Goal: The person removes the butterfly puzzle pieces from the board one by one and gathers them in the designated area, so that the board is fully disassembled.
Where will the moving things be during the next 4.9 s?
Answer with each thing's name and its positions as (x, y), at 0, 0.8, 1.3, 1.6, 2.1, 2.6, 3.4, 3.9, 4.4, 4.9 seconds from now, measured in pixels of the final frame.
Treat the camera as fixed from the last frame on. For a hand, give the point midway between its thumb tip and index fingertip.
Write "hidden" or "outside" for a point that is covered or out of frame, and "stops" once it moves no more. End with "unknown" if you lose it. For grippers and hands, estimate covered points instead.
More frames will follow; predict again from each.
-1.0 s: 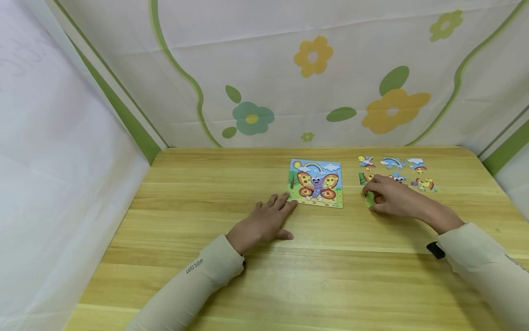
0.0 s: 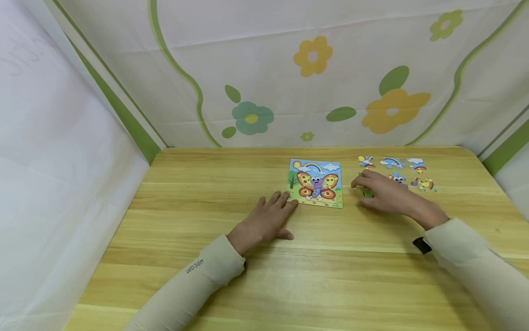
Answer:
right hand: (355, 196) (318, 191) (318, 194) (318, 194) (314, 192) (313, 192) (315, 193) (314, 193) (312, 194) (320, 190)

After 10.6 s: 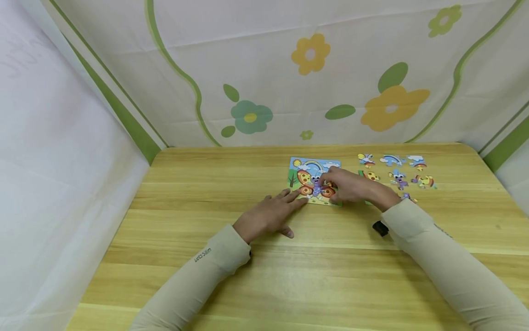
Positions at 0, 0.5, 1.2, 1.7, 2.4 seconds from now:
orange lower-wing corner puzzle piece: (331, 194) (331, 193) (330, 193) (330, 192) (343, 188)
right hand: (326, 195) (326, 194) (324, 195) (325, 197) (339, 191)

